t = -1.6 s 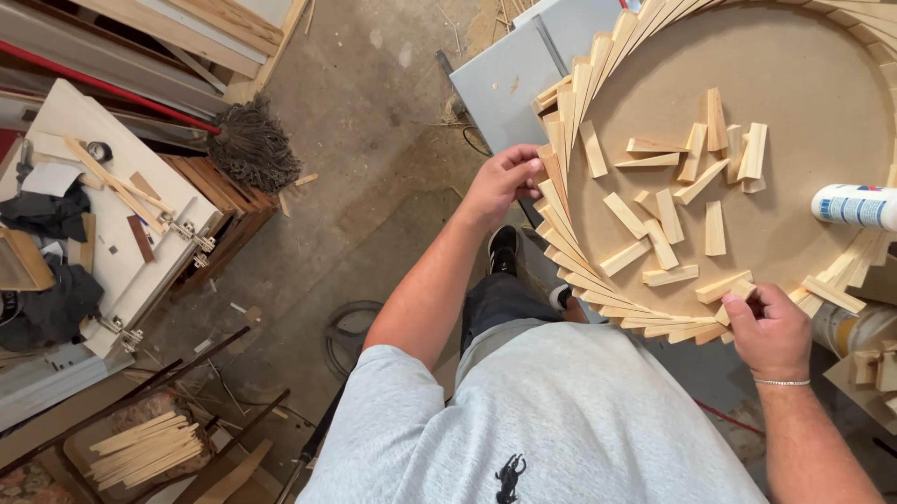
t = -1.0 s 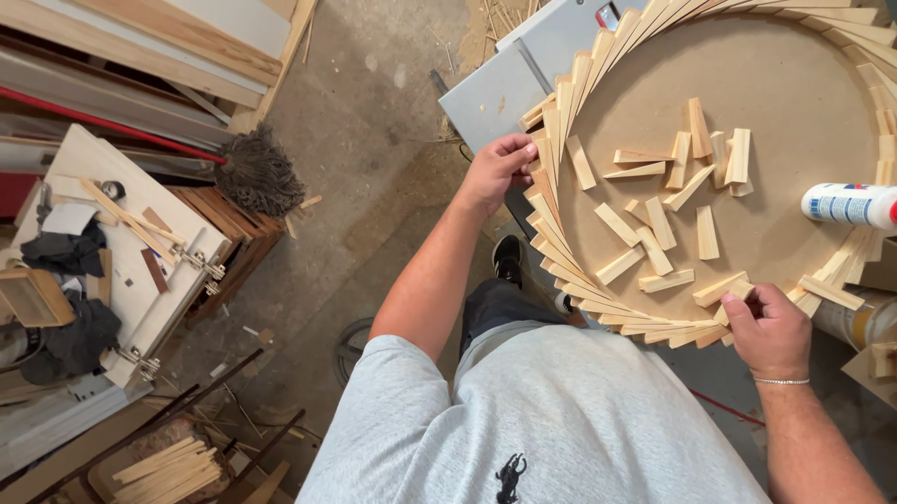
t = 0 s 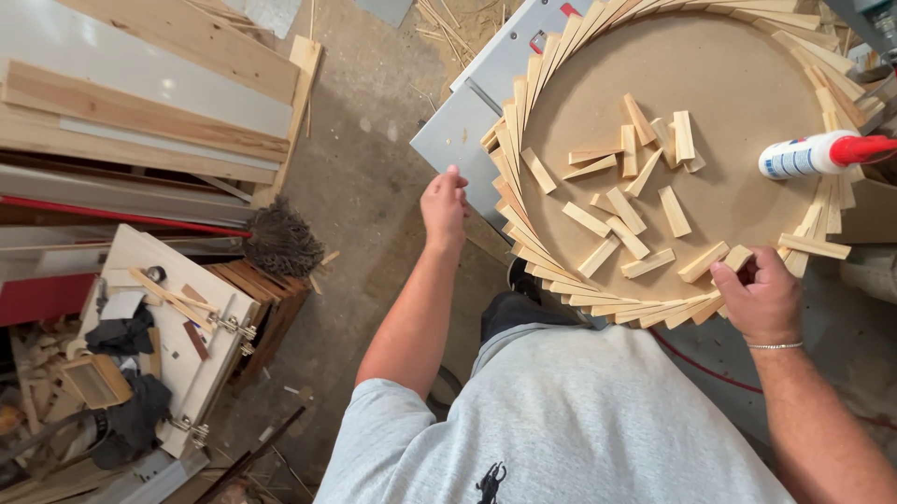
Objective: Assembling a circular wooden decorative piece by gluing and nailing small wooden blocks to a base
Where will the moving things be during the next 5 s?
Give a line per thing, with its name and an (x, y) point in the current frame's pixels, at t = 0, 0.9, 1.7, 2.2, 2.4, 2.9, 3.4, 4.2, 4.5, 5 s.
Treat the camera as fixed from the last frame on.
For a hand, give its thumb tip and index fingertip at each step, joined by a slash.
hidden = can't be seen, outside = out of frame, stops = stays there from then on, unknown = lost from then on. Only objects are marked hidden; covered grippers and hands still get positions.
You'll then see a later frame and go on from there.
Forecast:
small wooden wedge block: (733, 263) (731, 258) (729, 251) (728, 252) (729, 254) (731, 253) (731, 252) (788, 288) (806, 316) (785, 335)
left hand: (454, 169)/(466, 185) (516, 165)/(500, 145) (496, 218)/(506, 224) (509, 224)/(509, 227) (502, 214)/(499, 212) (496, 211)/(509, 217) (515, 247)/(521, 242) (514, 257)/(519, 267) (595, 293)/(591, 280) (662, 331)/(670, 296)
right hand: (719, 267)/(739, 264) (720, 266)/(734, 270) (717, 260)/(733, 264) (717, 259)/(733, 263) (718, 260)/(736, 268) (719, 260)/(736, 270) (717, 259)/(732, 266) (770, 299)/(774, 290) (800, 323)/(793, 315) (758, 338)/(765, 331)

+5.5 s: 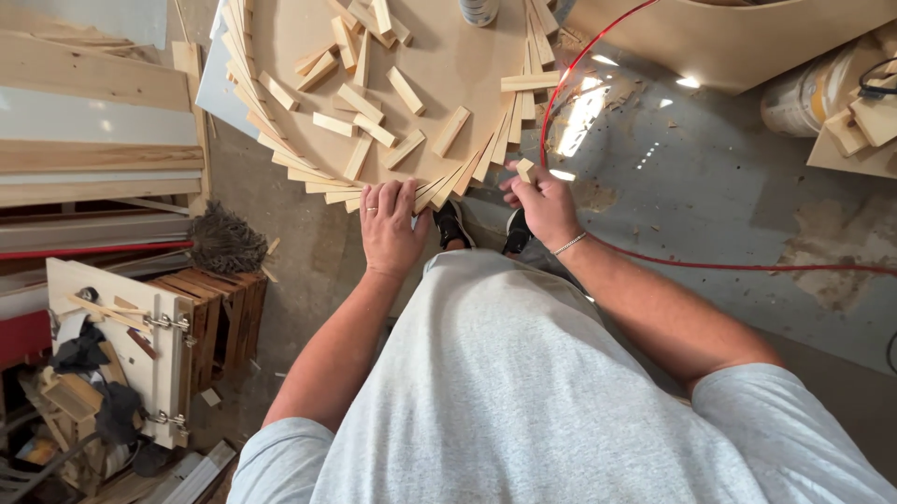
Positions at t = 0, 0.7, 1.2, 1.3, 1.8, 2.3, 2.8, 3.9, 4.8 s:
small wooden wedge block: (527, 172) (549, 141) (543, 129) (540, 128) (542, 127) (542, 129) (544, 128) (542, 129) (538, 136)
left hand: (428, 213)/(413, 181) (429, 213)/(411, 181) (435, 212)/(417, 179) (450, 203)/(435, 174) (523, 126)/(497, 130) (524, 132)/(498, 129) (520, 127)/(497, 127) (517, 128)/(495, 129) (515, 133)/(492, 133)
right hand: (516, 182)/(511, 167) (548, 150)/(540, 160) (548, 122)/(548, 122) (545, 121)/(546, 115) (535, 127)/(546, 119) (546, 119)/(547, 115) (540, 128)/(538, 126) (508, 192)/(521, 149) (541, 162)/(544, 144)

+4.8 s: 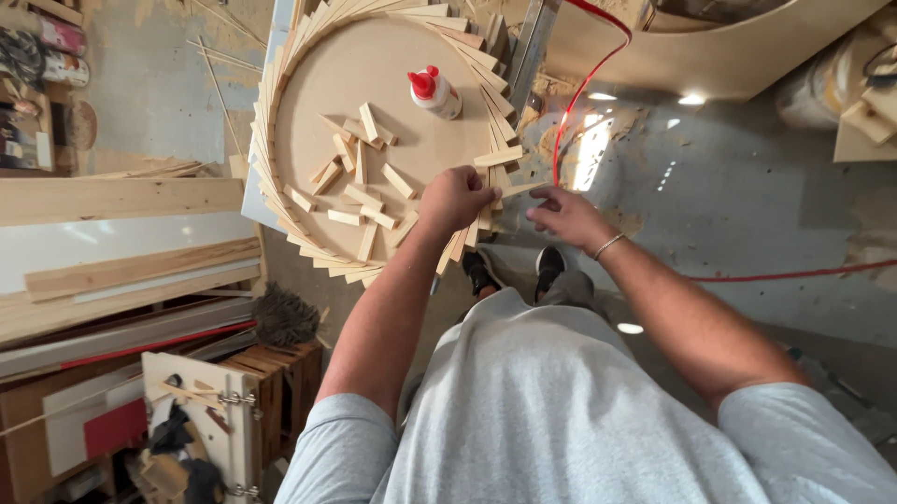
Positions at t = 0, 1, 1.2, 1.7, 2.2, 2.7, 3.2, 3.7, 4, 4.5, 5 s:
small wooden wedge block: (521, 189) (446, 244) (404, 257) (390, 246) (414, 241) (418, 205) (420, 215) (485, 172) (521, 147) (479, 176) (434, 205)
small wooden wedge block: (498, 157) (498, 157) (493, 154) (422, 159) stops
white glue bottle with red cap: (436, 94) (436, 94) (436, 94) (436, 94) (435, 92) (540, 107) (527, 159) (602, 173) (653, 196) (574, 189) (592, 194)
left hand: (497, 191)/(477, 194) (448, 264)/(440, 254) (406, 271)/(407, 271) (395, 256)/(390, 245) (421, 249)/(412, 241) (423, 219)/(421, 212) (431, 235)/(429, 220) (502, 199)/(507, 193) (510, 193)/(517, 183) (478, 186)/(469, 184) (466, 206)/(460, 198)
right hand: (530, 210)/(533, 193) (465, 237)/(466, 222) (492, 174)/(492, 145) (450, 137)/(467, 87) (434, 123)/(438, 77) (558, 133)/(551, 81) (531, 162)/(529, 129) (610, 168)/(611, 152) (663, 189)/(656, 183) (570, 200)/(589, 172) (570, 205)/(597, 174)

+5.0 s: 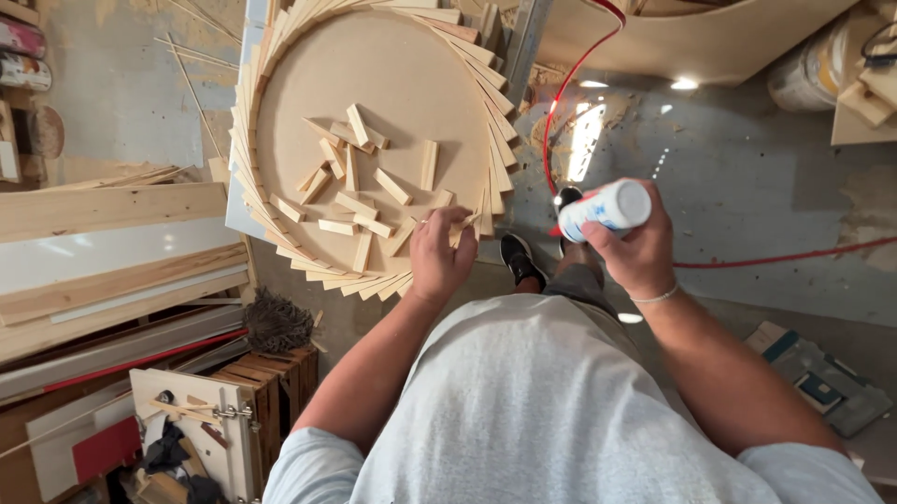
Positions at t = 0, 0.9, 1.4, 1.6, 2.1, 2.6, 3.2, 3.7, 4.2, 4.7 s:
small wooden wedge block: (437, 224) (415, 212) stops
white glue bottle with red cap: (603, 211) (425, 121) (414, 128) stops
teal and silver nail gun: outside outside outside outside outside outside outside (358, 24) (310, 22) (167, 123)
red air hose: (549, 119) (549, 119) (549, 119) (549, 119) (549, 119) outside outside (498, 147) (477, 192) (629, 175)
left hand: (470, 224)/(464, 217) (450, 266)/(435, 258) (430, 272)/(423, 273) (421, 256)/(422, 261) (510, 134)/(505, 146) outside/(491, 10) outside (335, 11)/(366, 22) (267, 38)/(301, 36) (108, 147)/(133, 144)
right hand: (581, 223)/(607, 191) (435, 142)/(444, 122) (475, 113)/(486, 99) (533, 33)/(545, 33) outside outside (522, 18)/(534, 0) (423, 101)/(468, 112) (397, 107)/(414, 136) (589, 141)/(576, 138)

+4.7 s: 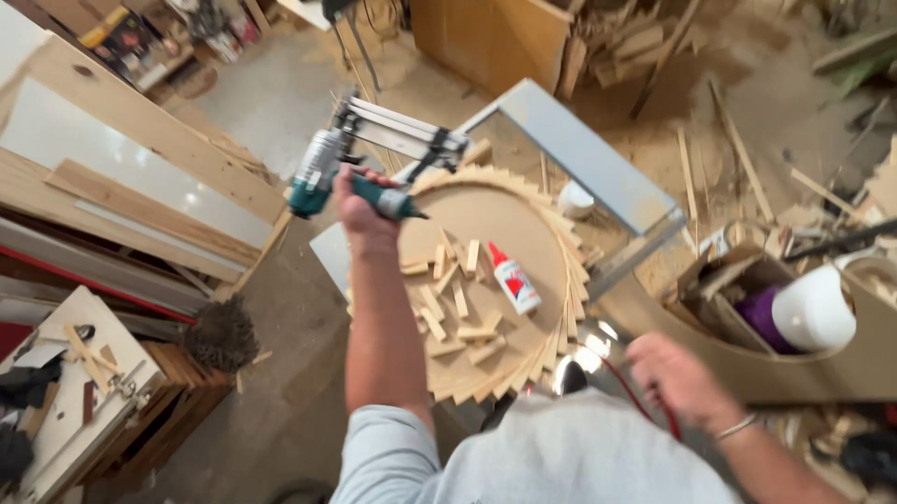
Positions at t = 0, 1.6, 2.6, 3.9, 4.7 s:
teal and silver nail gun: (362, 165) (457, 272) (428, 280) stops
red air hose: (664, 409) (757, 404) (784, 366) (766, 435) outside
small gray pneumatic tool: hidden hidden outside (844, 348) (756, 386)
left hand: (348, 164)/(362, 173) (578, 347)/(574, 313) (746, 368)/(738, 356) (743, 420)/(742, 457) (690, 433)/(691, 493)
right hand: (637, 369)/(629, 362) (746, 412)/(727, 415) outside (839, 338)/(820, 356) (779, 394)/(726, 408)

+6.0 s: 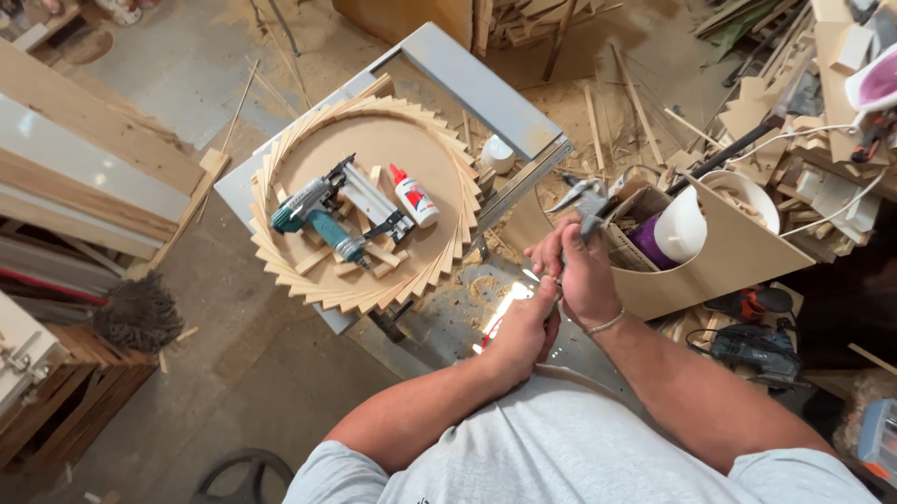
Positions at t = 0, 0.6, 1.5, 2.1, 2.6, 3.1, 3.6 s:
red air hose: (491, 336) (548, 342) (501, 326) (475, 319) (425, 294) (298, 362) (277, 355)
small gray pneumatic tool: (583, 213) (554, 242) (523, 266) (439, 341) (377, 336) (287, 305) (239, 247)
left hand: (548, 277)/(554, 340) (554, 303)/(541, 299) (429, 214)/(416, 180) (419, 221)/(408, 189) (406, 220)/(396, 185) (304, 263)/(269, 225) (260, 239)/(255, 230)
right hand: (579, 224)/(560, 238) (554, 219)/(539, 227) (510, 262)/(517, 276) (423, 342)/(439, 345) (361, 345)/(371, 331) (271, 315)/(296, 308) (224, 254)/(254, 249)

